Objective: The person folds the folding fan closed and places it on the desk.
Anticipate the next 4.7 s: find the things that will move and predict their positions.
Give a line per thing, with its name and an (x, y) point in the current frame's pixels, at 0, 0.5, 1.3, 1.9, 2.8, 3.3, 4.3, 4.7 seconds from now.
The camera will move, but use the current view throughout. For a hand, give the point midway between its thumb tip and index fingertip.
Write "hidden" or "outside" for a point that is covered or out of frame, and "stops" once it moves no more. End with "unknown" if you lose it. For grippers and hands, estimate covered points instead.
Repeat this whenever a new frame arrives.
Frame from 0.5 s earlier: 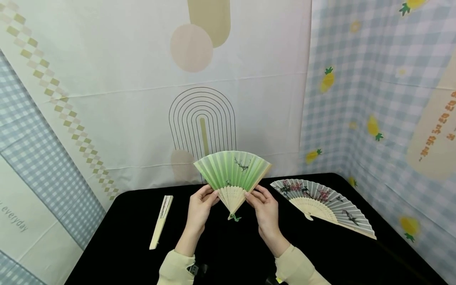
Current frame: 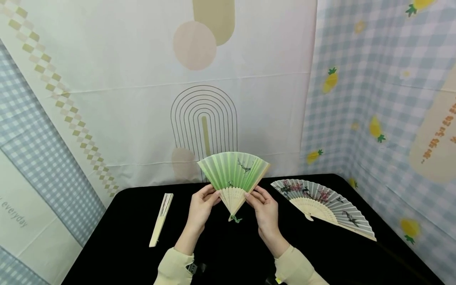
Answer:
green folding fan: (233, 184) (232, 186) (230, 190) (230, 193) (230, 196) stops
left hand: (222, 187) (221, 189) (221, 192) (222, 194) (224, 196) (227, 196) stops
right hand: (250, 188) (248, 190) (243, 193) (242, 195) (239, 196) (239, 197) (237, 199) (236, 200)

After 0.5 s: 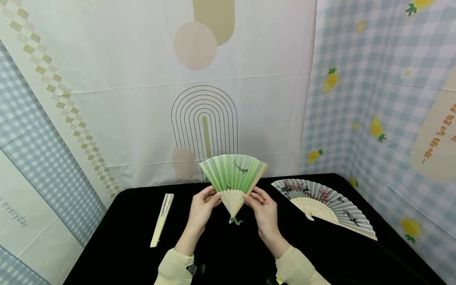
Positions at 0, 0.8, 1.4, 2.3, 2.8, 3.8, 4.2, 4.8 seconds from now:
green folding fan: (233, 186) (231, 190) (230, 193) (230, 196) stops
left hand: (222, 189) (222, 192) (223, 193) (225, 196) (227, 196) (228, 197) stops
right hand: (249, 190) (244, 193) (242, 195) (239, 196) (239, 197) (237, 199) stops

